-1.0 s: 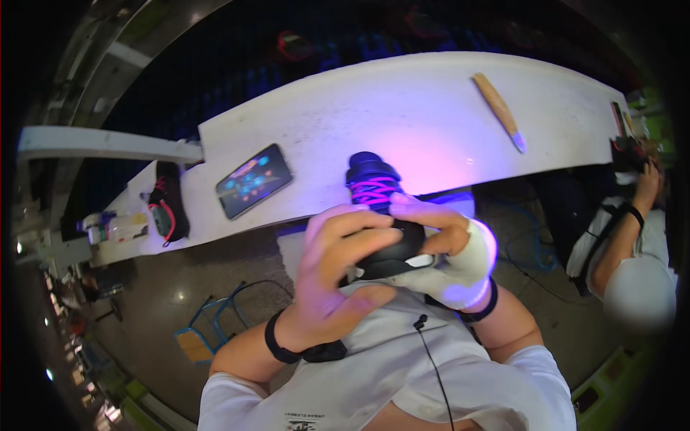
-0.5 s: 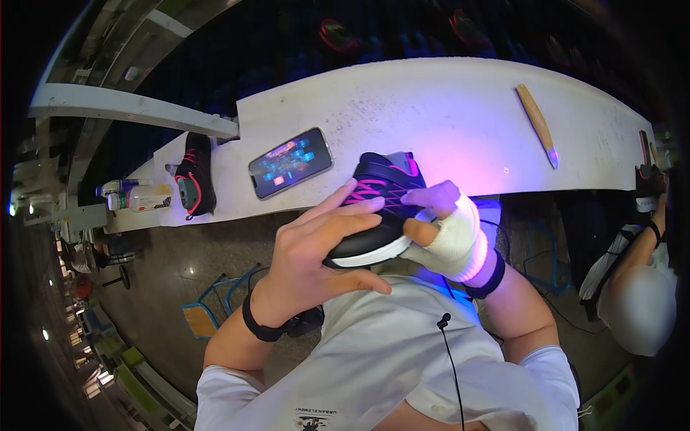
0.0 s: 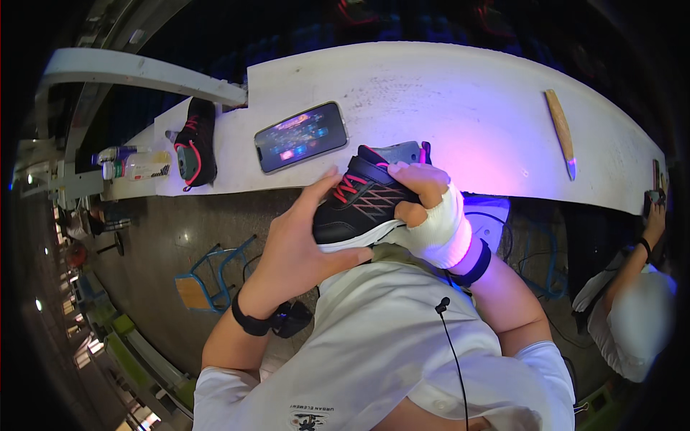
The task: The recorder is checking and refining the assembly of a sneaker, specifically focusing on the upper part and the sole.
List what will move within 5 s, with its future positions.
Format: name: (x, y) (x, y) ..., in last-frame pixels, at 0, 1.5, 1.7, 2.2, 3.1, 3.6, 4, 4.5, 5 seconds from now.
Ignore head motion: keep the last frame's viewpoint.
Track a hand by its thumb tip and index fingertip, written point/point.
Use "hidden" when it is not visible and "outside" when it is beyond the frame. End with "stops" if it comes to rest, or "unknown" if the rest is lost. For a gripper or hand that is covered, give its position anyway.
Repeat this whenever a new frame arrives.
black sneaker with pink laces: (369, 199) (468, 197) (467, 196) (458, 197) (495, 177) (476, 194) (480, 186) (492, 185) (498, 190)
left hand: (360, 252)/(341, 187) (461, 243)/(448, 208) (472, 254)/(454, 218) (472, 257)/(457, 238) (454, 218)/(464, 144) (468, 235)/(464, 170) (465, 220)/(453, 167) (473, 217)/(462, 161) (479, 223)/(474, 168)
right hand: (395, 217)/(404, 208) (485, 287)/(522, 209) (481, 286)/(518, 211) (471, 294)/(504, 219) (565, 161)/(535, 160) (442, 258)/(465, 147) (551, 209)/(529, 160) (558, 217)/(521, 135) (541, 231)/(515, 160)

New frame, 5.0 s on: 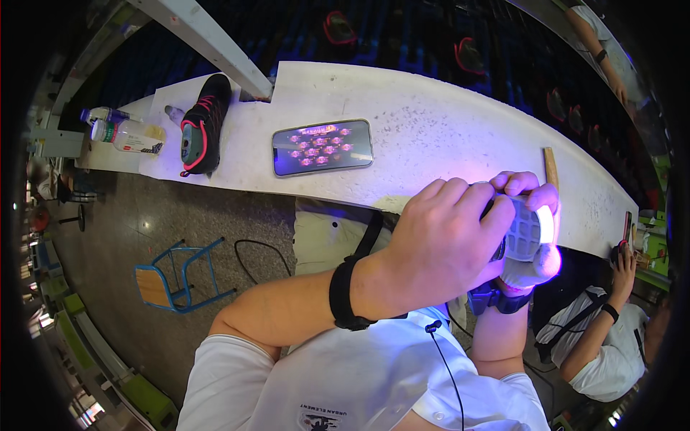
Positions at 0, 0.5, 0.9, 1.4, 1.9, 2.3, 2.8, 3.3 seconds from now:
black sneaker with pink laces: (515, 228) (487, 216) (477, 182) (508, 157) (508, 250) (441, 218) (294, 1) hidden
left hand: (490, 254)/(501, 209) (474, 253)/(471, 185) (457, 225)/(438, 166) (489, 195)/(469, 146) (469, 268)/(494, 214) (437, 258)/(438, 199) (320, 1)/(313, 5) (328, 22)/(321, 23)
right hand: (548, 262)/(531, 206) (485, 281)/(492, 175) (547, 138)/(525, 144) (537, 132)/(517, 124) (531, 277)/(520, 200) (448, 242)/(469, 193) (618, 229)/(621, 217) (641, 257)/(645, 246)

